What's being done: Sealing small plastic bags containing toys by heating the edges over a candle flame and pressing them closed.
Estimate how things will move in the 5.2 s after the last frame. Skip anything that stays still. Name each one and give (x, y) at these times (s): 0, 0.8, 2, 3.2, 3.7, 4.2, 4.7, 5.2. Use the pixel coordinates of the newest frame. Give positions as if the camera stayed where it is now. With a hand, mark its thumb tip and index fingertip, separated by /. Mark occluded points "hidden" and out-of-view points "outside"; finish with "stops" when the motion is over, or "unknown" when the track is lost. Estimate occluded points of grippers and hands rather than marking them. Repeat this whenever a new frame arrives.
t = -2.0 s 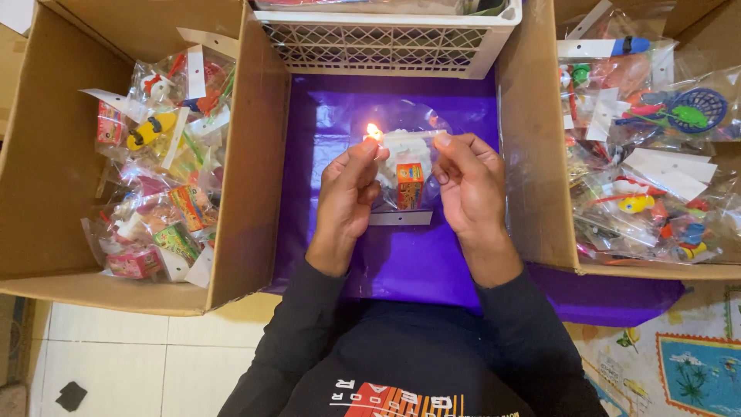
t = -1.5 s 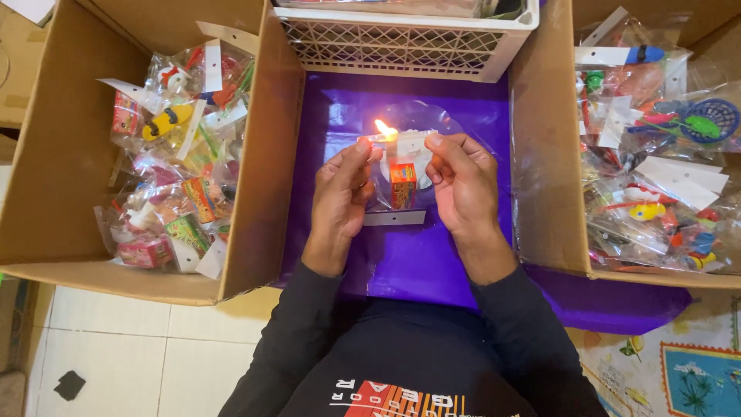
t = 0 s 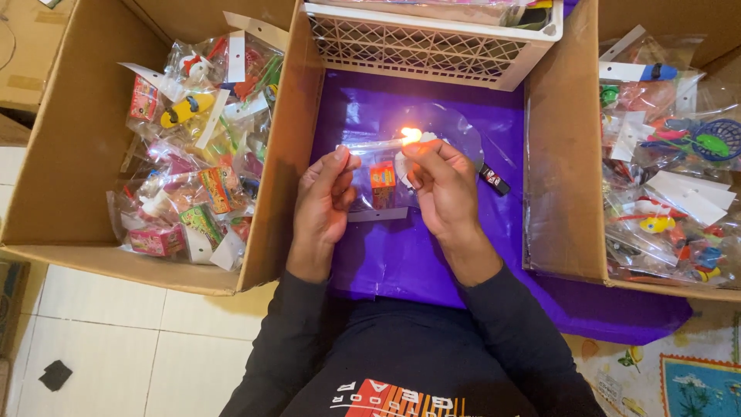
clear bag with small orange box and white header: (381, 182) (419, 181) (426, 231) (422, 249) (424, 256) (421, 258) (413, 298) (405, 287)
left hand: (344, 147)/(354, 158) (387, 147)/(393, 156) (416, 213)/(409, 207) (438, 241)/(439, 233) (426, 253)/(430, 248) (418, 243)/(436, 220) (433, 277)/(436, 257) (418, 254)/(412, 242)
right hand: (406, 147)/(420, 164) (453, 147)/(458, 161) (444, 202)/(440, 207) (434, 233)/(432, 231) (428, 235)/(428, 234) (425, 254)/(421, 254) (419, 273)/(410, 282) (421, 284)/(417, 239)

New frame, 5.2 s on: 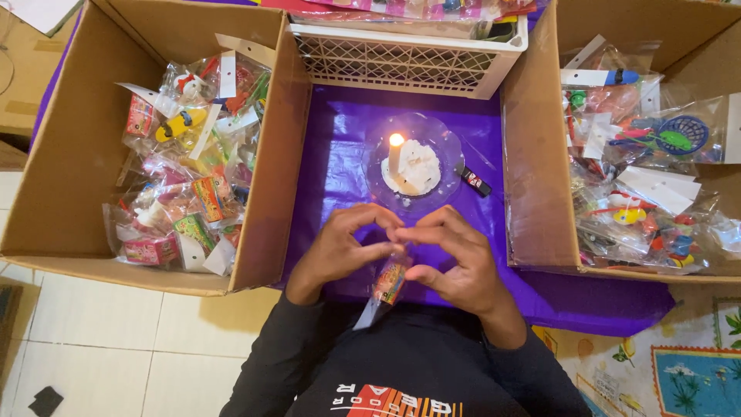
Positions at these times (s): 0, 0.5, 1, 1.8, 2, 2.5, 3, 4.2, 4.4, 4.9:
clear bag with small orange box and white header: (389, 280) (407, 257) (398, 245) (379, 221) (372, 214) (367, 203) (373, 198) (383, 191) (395, 189) (371, 197)
left hand: (402, 251)/(395, 239) (394, 239)/(396, 234) (392, 220)/(397, 218) (357, 185)/(357, 186) (346, 176)/(348, 177) (337, 163)/(337, 166) (341, 155)/(342, 159) (357, 147)/(358, 151) (372, 145)/(372, 148) (337, 157)/(338, 159)
right hand: (402, 274)/(397, 233) (405, 227)/(403, 225) (413, 214)/(412, 214) (413, 176)/(416, 184) (407, 168)/(410, 176) (395, 151)/(400, 160) (401, 143)/(404, 150) (421, 141)/(421, 144) (434, 140)/(435, 145) (398, 144)/(401, 152)

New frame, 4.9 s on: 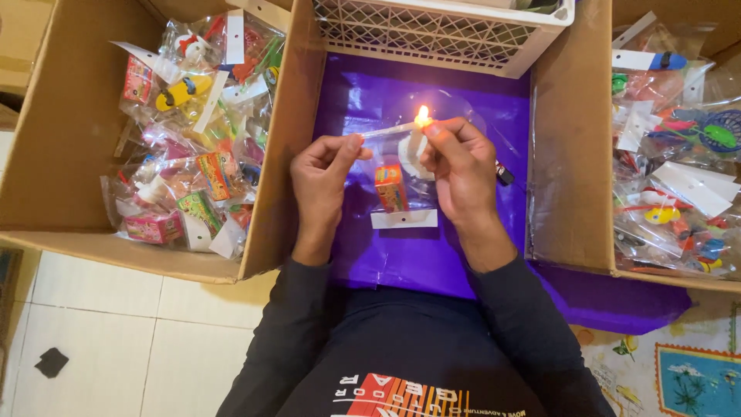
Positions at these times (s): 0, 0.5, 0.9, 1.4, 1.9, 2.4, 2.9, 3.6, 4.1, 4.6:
clear bag with small orange box and white header: (395, 183) (402, 197) (407, 208) (408, 216) (412, 221) (415, 223) (414, 223) (415, 222) (406, 232) (401, 235)
left hand: (361, 138)/(362, 140) (390, 161)/(386, 163) (408, 181)/(405, 177) (409, 192)/(407, 188) (416, 200)/(414, 193) (419, 204)/(417, 197) (419, 202)/(418, 196) (421, 206)/(418, 195) (412, 212)/(407, 207) (407, 207)/(415, 201)
right hand: (429, 126)/(431, 135) (460, 176)/(445, 156) (436, 190)/(437, 201) (432, 199)/(430, 200) (436, 196)/(436, 194) (444, 193)/(440, 197) (443, 198)/(441, 193) (440, 202)/(440, 198) (417, 216)/(419, 218) (410, 213)/(413, 210)

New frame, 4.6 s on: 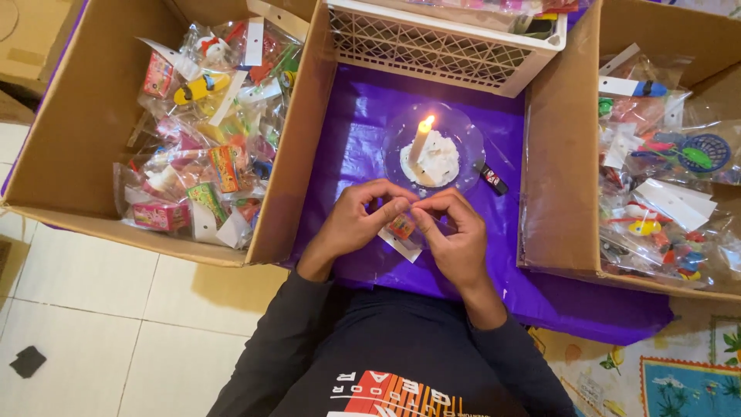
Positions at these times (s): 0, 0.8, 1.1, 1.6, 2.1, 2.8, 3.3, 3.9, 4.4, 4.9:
clear bag with small orange box and white header: (402, 228) (354, 232) (326, 169) (146, 155) (160, 132) (163, 111) stops
clear bag with orange toy skateboard: hidden hidden hidden hidden hidden hidden hidden hidden (715, 156) (681, 172)
left hand: (409, 200)/(416, 196) (335, 191)/(342, 174) (173, 174)/(180, 164) (156, 189)/(162, 189) (168, 189)/(173, 219) (170, 190)/(181, 178) (494, 288)/(508, 273) (599, 302)/(651, 272) (597, 302)/(654, 270) (607, 305)/(656, 274)
right hand: (411, 207)/(415, 204) (375, 233)/(373, 214) (359, 166)/(358, 148) (186, 156)/(158, 58) (221, 199)/(185, 152) (272, 200)/(251, 162) (586, 265)/(586, 235) (668, 255)/(634, 191) (740, 187)/outside (647, 249)/(620, 224)

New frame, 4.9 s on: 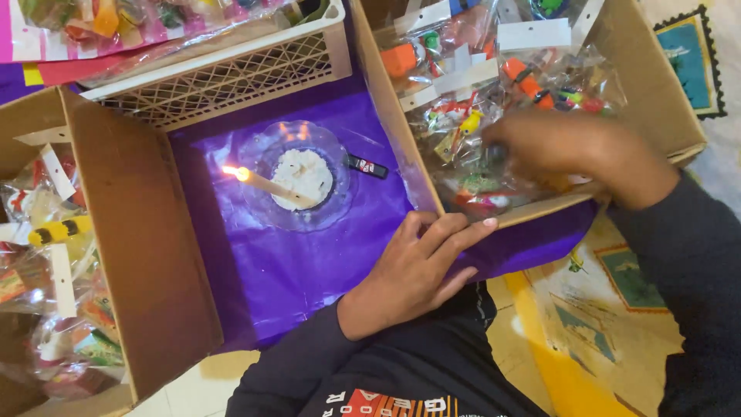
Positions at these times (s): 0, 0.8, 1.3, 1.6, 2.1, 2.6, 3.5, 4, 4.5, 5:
small clear bag of colorful beads: hidden hidden hidden (440, 119) (431, 146) (341, 271) (328, 284) (323, 287) (330, 283) (328, 280)
left hand: (476, 265)/(492, 223) (475, 269)/(490, 227) (469, 274)/(487, 230) (469, 272)/(485, 229) (413, 258)/(326, 164) (304, 248)/(305, 234) (316, 277)/(304, 261) (310, 282)/(306, 266) (304, 292)/(306, 271) (293, 294)/(295, 268)
right hand: (517, 171)/(490, 155) (437, 172)/(421, 147) (443, 126)/(436, 124) (437, 100)/(427, 93) (420, 65)/(426, 77) (364, 236)/(355, 231) (342, 261)/(329, 249) (337, 267)/(311, 265) (350, 250)/(322, 257) (353, 247)/(325, 250)

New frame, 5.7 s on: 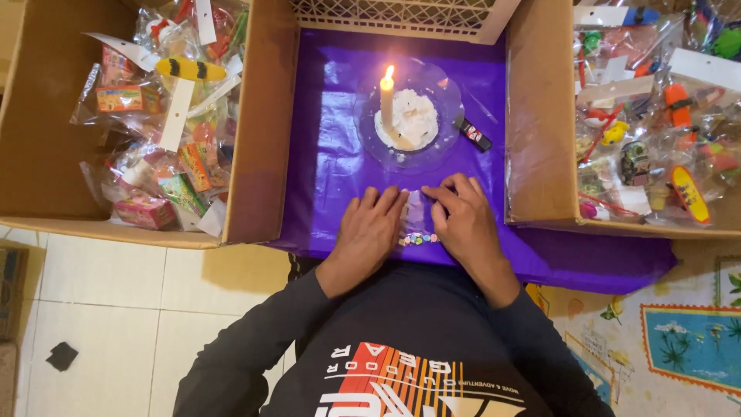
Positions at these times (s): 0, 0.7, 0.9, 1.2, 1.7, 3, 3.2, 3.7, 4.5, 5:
left hand: (398, 220)/(407, 196) (390, 224)/(403, 195) (372, 229)/(395, 196) (367, 230)/(390, 196) (373, 229)/(390, 198) (403, 206)/(406, 186) (404, 208)/(401, 193) (405, 207)/(405, 194) (397, 197)/(401, 202) (397, 203)/(398, 202)
right hand: (441, 201)/(424, 190) (453, 205)/(431, 188) (454, 205)/(433, 190) (455, 204)/(436, 187) (444, 212)/(424, 196) (425, 206)/(427, 193) (427, 207)/(426, 195) (428, 209)/(425, 196) (437, 201)/(429, 201) (438, 204)/(427, 204)

